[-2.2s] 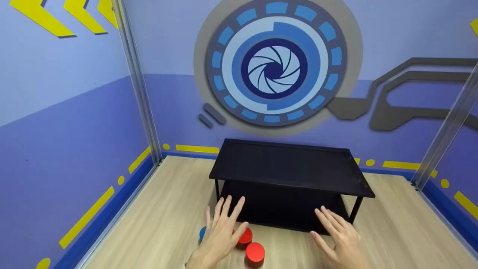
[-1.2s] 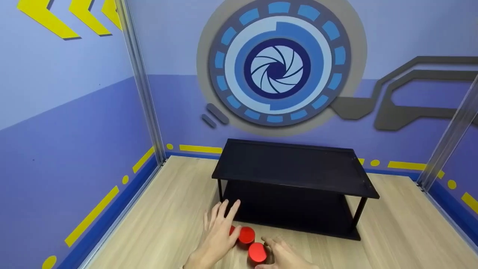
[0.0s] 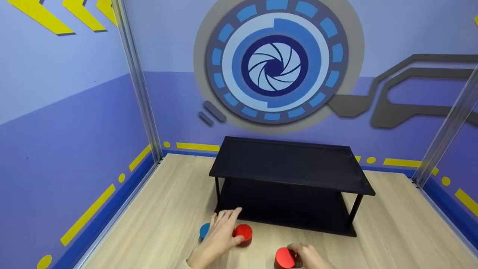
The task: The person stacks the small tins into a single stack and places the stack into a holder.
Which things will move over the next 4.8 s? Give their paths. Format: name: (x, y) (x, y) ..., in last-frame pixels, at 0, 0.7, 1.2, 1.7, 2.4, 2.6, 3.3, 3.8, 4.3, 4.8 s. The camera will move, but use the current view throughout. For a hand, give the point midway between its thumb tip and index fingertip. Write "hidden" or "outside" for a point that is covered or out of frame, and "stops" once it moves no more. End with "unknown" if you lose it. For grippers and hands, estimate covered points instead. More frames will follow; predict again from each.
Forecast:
small blue round tin: (205, 232) (205, 232) (205, 232) (209, 233) (208, 232) (207, 231) (219, 227) (231, 227) (242, 228) (250, 231)
left hand: (246, 224) (246, 232) (221, 227) (214, 235) (212, 233) (212, 231) (225, 228) (237, 228) (248, 229) (257, 233)

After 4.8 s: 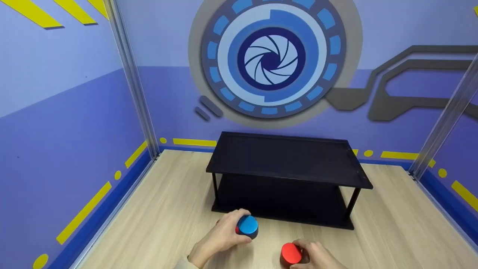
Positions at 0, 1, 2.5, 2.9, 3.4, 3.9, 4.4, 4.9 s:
small blue round tin: (248, 227) (261, 231) (285, 244) (290, 248) (292, 248) (290, 242) stops
left hand: (255, 229) (267, 233) (292, 247) (296, 251) (298, 251) (296, 246) (279, 233) (235, 221)

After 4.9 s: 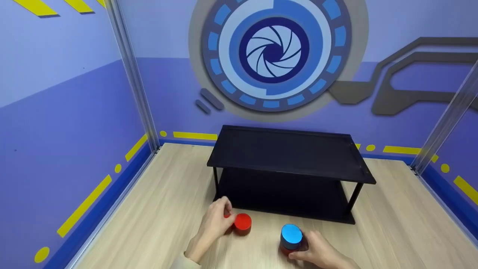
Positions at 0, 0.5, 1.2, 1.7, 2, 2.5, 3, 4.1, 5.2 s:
left hand: (236, 215) (237, 217) (233, 221) (232, 223) (232, 223) (232, 223) (232, 224) (234, 227) (234, 228)

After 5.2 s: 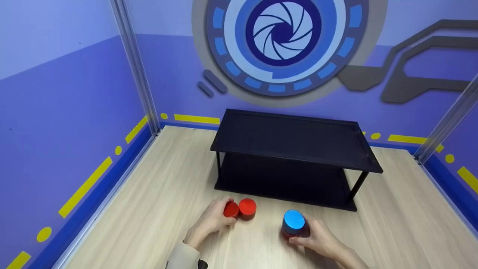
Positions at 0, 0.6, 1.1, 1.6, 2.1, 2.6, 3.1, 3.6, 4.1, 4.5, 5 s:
small red round tin: (231, 211) (231, 211) (231, 211) (234, 208) (245, 204) (257, 201) (272, 202) (281, 205) (292, 211) (295, 214) (297, 215)
left hand: (237, 212) (237, 212) (237, 213) (241, 209) (252, 205) (264, 202) (280, 202) (290, 206) (300, 212) (303, 215) (305, 216)

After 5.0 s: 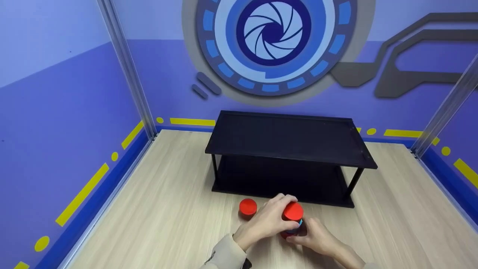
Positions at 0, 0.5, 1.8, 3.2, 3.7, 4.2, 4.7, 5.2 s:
left hand: (301, 215) (302, 215) (291, 216) (266, 211) (271, 213) (272, 214) stops

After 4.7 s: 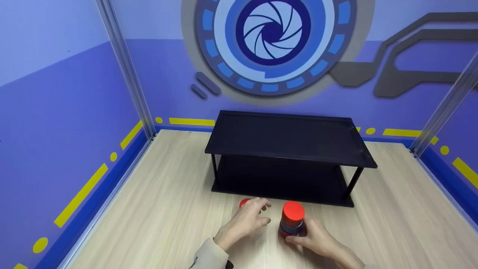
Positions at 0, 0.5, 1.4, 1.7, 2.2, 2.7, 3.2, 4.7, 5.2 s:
left hand: (273, 215) (274, 216) (278, 217) (279, 217) (281, 218) (285, 218) (289, 217) (299, 217) (273, 209)

